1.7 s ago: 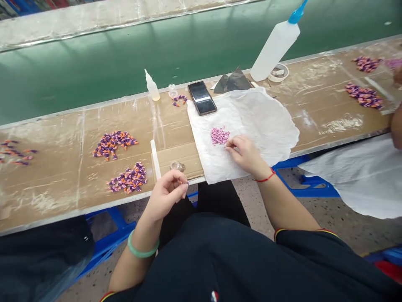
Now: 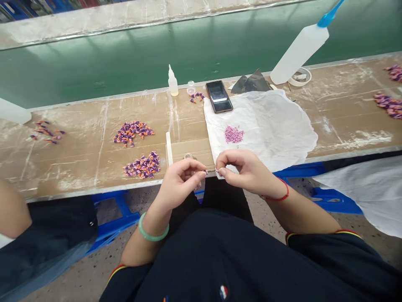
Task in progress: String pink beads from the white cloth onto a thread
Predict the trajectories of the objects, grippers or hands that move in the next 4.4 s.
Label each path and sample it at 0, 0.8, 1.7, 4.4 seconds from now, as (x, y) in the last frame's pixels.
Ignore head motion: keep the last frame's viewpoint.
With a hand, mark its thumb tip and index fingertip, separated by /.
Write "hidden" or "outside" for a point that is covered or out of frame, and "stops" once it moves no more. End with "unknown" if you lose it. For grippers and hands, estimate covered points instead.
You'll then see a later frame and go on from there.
tiny pink bead: (216, 170) hidden (186, 182) hidden
left hand: (207, 173)/(203, 174) (184, 184)/(179, 183) (183, 189)/(178, 186) outside/(150, 283)
right hand: (220, 170)/(223, 174) (194, 156)/(197, 158) (189, 182)/(193, 185) (157, 258)/(157, 261)

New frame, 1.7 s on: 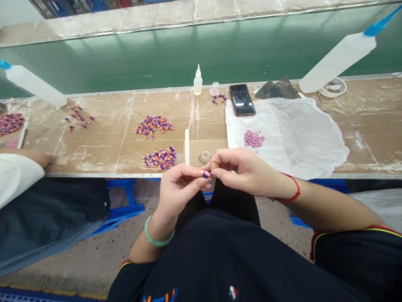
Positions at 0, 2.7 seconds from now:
left hand: (209, 181)/(203, 177) outside/(172, 261)
right hand: (214, 175)/(217, 178) (176, 241)/(175, 245)

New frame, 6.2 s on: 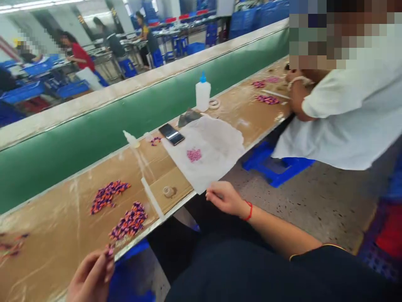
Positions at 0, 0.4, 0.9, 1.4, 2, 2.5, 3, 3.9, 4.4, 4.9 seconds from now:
small purple and orange piece: hidden (152, 236) (167, 225) hidden hidden (190, 214) (189, 215) (166, 226) (161, 227) (157, 222)
right hand: (205, 192)/(208, 199) (206, 163)/(205, 164) (204, 162)/(203, 165) (192, 183)/(196, 190) (195, 192)/(196, 200) (192, 202)/(197, 211) (194, 204)/(196, 211) (176, 185)/(179, 185) (171, 186)/(175, 188) (168, 193)/(172, 193)

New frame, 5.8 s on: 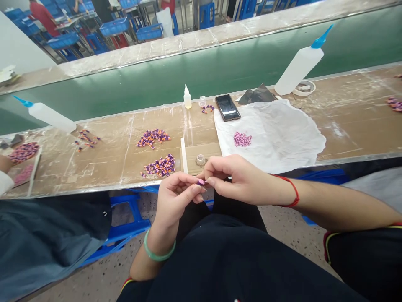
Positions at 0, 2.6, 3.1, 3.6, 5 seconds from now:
small purple and orange piece: (200, 182) hidden hidden (161, 219) hidden

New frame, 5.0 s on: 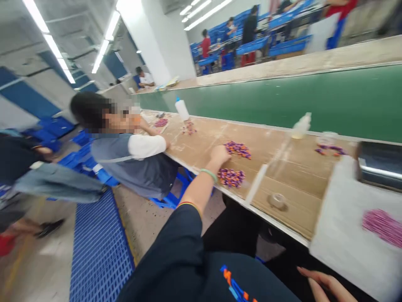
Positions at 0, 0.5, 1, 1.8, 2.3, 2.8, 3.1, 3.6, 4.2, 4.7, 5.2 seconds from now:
small purple and orange piece: hidden hidden hidden hidden hidden (338, 263) (324, 240) (307, 212) (311, 201) (321, 216) (321, 224)

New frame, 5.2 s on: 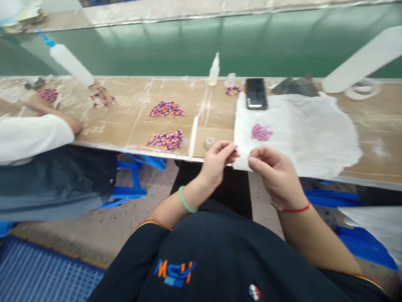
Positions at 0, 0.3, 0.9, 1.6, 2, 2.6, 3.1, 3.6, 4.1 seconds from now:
small purple and orange piece: (236, 149) (242, 155) (254, 168) (255, 168) (251, 166) (245, 164) (240, 162) (228, 153) (196, 152)
tiny pink bead: hidden hidden hidden hidden (259, 152) (257, 154) (245, 156) (235, 146) hidden
left hand: (239, 145)/(234, 151) (255, 165)/(256, 154) (260, 160)/(262, 152) (262, 160)/(260, 151) (262, 153)/(254, 158) (258, 156)/(249, 161) (252, 157)/(237, 162) (237, 142)/(226, 151) (202, 152)/(198, 153)
right hand: (246, 159)/(248, 164) (257, 153)/(259, 158) (268, 149)/(264, 156) (267, 144)/(265, 153) (262, 149)/(261, 156) (262, 156)/(263, 161) (249, 156)/(250, 162) (238, 146)/(240, 152) (218, 140)/(219, 143)

